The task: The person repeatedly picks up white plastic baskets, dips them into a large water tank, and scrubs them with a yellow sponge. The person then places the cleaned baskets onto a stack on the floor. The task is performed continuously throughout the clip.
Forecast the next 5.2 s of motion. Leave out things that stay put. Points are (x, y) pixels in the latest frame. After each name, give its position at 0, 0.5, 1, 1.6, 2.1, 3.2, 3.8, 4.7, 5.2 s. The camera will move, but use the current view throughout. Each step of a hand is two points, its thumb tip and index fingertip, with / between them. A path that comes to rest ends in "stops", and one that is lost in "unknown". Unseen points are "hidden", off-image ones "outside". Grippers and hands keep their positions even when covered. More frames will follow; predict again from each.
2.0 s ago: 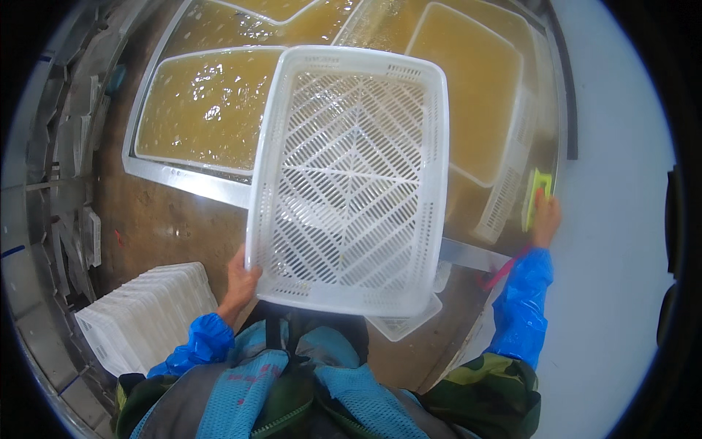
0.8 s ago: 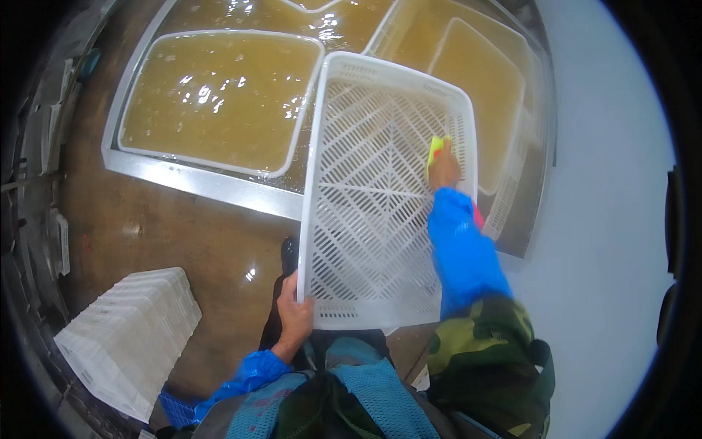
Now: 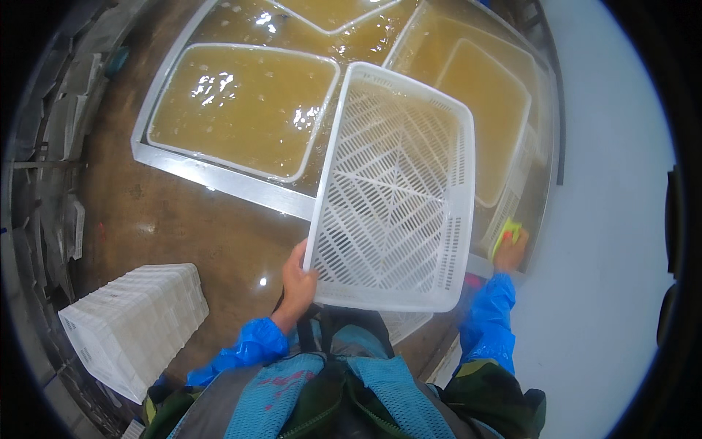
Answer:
white slotted plastic basket: (392, 189) (396, 211) (465, 244) (384, 377) (85, 348) (91, 350) (94, 349) (73, 353) (73, 353)
yellow scrub brush with red strap: (507, 237) (496, 223) stops
left hand: (312, 271)/(314, 240) (308, 263)/(315, 224) (474, 363)/(488, 345) outside outside/(125, 438) (138, 415)/(133, 415) (142, 413)/(138, 410) (176, 346)/(163, 332) (220, 241)/(214, 223)
right hand: (511, 233)/(520, 227) (458, 268)/(460, 261) (344, 278)/(344, 268) (325, 298)/(322, 285) (158, 289)/(155, 272) (78, 298)/(79, 296) (79, 296)/(80, 292) (350, 309)/(356, 306) (451, 182)/(449, 188)

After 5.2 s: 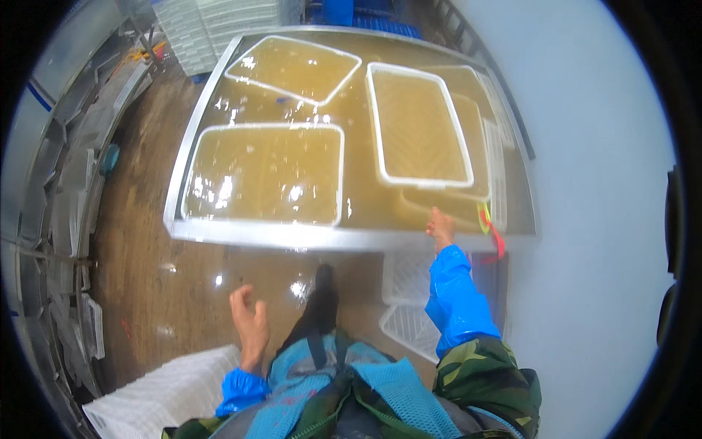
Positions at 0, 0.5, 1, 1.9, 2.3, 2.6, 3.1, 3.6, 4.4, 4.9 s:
white slotted plastic basket: (417, 126) (418, 127) (428, 149) (419, 147) (425, 140) (459, 150) (490, 164) (479, 184) (420, 111) (408, 78)
left hand: (259, 304)/(250, 290) (246, 259)/(241, 249) (280, 292)/(274, 283) (281, 308)/(275, 300) (270, 302)/(266, 295) (270, 290)/(266, 282) (275, 274)/(276, 267) (435, 239)/(420, 239) (305, 234)/(299, 230) (340, 247)/(336, 244)
right hand: (434, 209)/(434, 215) (430, 184)/(429, 191) (450, 205)/(449, 208) (442, 205)/(441, 209) (454, 184)/(456, 188) (512, 160)/(516, 160) (556, 173)/(564, 166) (509, 225)/(519, 226) (388, 130)/(382, 145) (511, 214)/(516, 215)

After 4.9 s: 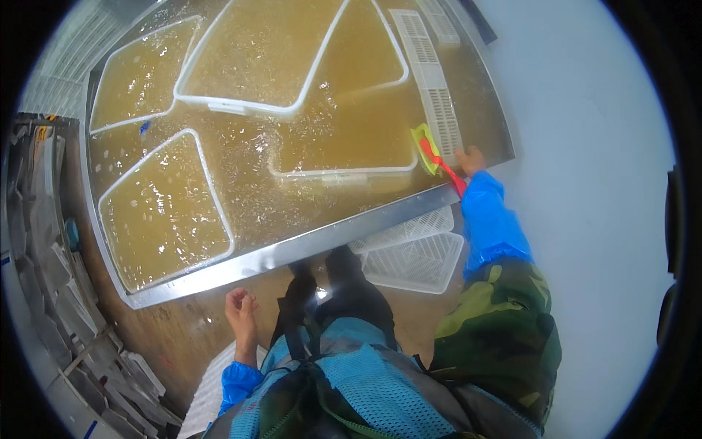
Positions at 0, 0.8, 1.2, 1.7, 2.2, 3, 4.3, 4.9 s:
yellow scrub brush with red strap: (426, 148) (426, 148) (426, 148) (426, 148) (426, 148) (426, 148) (418, 201) (365, 155)
white slotted plastic basket: (429, 88) (439, 94) (459, 98) (487, 151) (381, 164) (378, 122) (326, 150) (311, 159)
left hand: (247, 297)/(245, 291) (267, 287)/(265, 281) (341, 238)/(328, 217) (445, 256)/(443, 232) (310, 202)/(311, 193) (232, 341)/(226, 334) (241, 182)/(238, 191) (268, 212)/(253, 211)
right hand: (458, 149)/(467, 146) (467, 76)/(475, 84) (508, 32)/(512, 43) (601, 173)/(590, 164) (449, 247)/(458, 239) (306, 191)/(311, 181) (437, 199)/(433, 200) (362, 170)/(374, 160)

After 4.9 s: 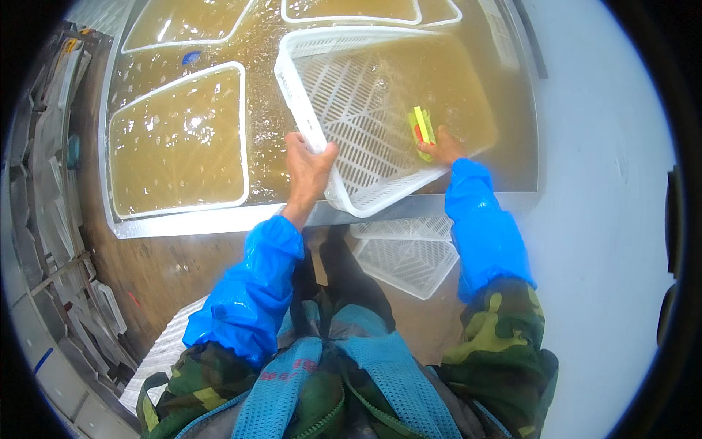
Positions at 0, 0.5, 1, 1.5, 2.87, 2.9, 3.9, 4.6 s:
yellow scrub brush with red strap: (422, 132) (411, 133) (385, 148) (471, 124) (511, 126) stops
white slotted plastic basket: (378, 113) (373, 114) (386, 115) (385, 121) (392, 165) (394, 167) (514, 371) outside
left hand: (332, 146)/(311, 141) (330, 149)/(309, 142) (326, 151)/(308, 143) (322, 144)/(311, 134) (329, 231)/(313, 226) (331, 236)/(314, 231) (509, 354)/(500, 366) outside
right hand: (421, 142)/(432, 138) (421, 149)/(425, 143) (394, 157)/(401, 152) (471, 137)/(479, 141) (422, 189)/(417, 180) (424, 190)/(417, 182) (415, 259)/(398, 255) (137, 417)/(137, 411)

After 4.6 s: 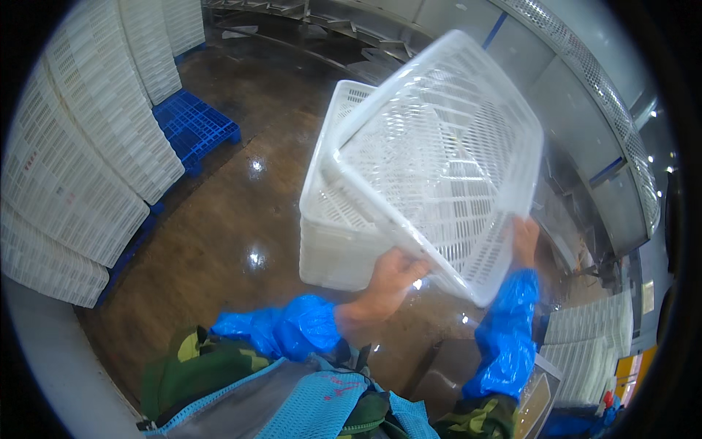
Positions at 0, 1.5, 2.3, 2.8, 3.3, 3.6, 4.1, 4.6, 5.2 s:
white slotted plastic basket: (441, 167) (374, 150) (380, 68) stops
left hand: (426, 261)/(431, 253) (312, 178)/(303, 167) (406, 230)/(410, 227) (432, 327)/(435, 324) (451, 350)/(453, 347) (455, 372)/(458, 371) (449, 419)/(451, 412) (449, 404)/(446, 398) (492, 413)/(494, 407)
right hand: (514, 216)/(507, 214) (460, 195)/(459, 181) (445, 372)/(444, 377) outside outside outside outside outside outside

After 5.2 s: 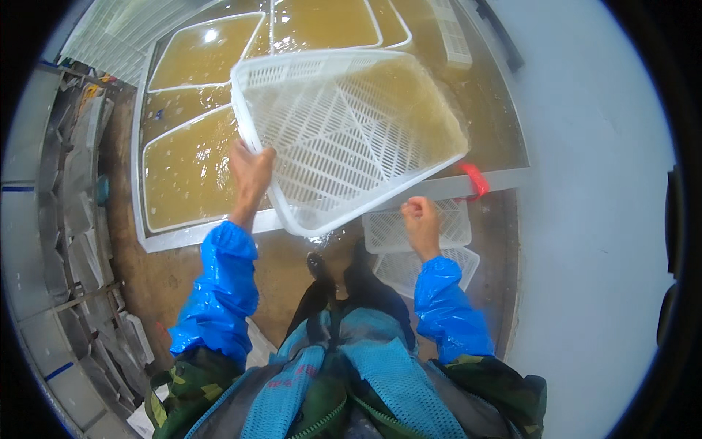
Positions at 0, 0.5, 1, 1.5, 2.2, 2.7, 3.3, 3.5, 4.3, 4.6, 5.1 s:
white slotted plastic basket: (346, 137) (360, 95) (388, 127) (383, 102) (352, 297) (354, 217) (352, 292) (354, 285) (230, 323) (121, 291) (128, 407)
left hand: (266, 151)/(257, 146) (314, 116)/(318, 87) (356, 130)/(363, 121) (339, 111)/(340, 96) (395, 281)/(393, 276) (312, 300)/(313, 287) (259, 328)/(252, 320) (265, 338)/(257, 331) (264, 372)/(258, 369) (273, 387)/(271, 385) (255, 422)/(253, 421)
right hand: (405, 206)/(411, 203) (444, 214)/(443, 213) (465, 288)/(462, 288) (461, 294)/(458, 294) (443, 279)/(425, 243) (442, 260)/(433, 239) (455, 253)/(453, 243) (478, 258)/(477, 245) (278, 341)/(299, 330) (99, 385)/(89, 361) (159, 431)/(148, 431)

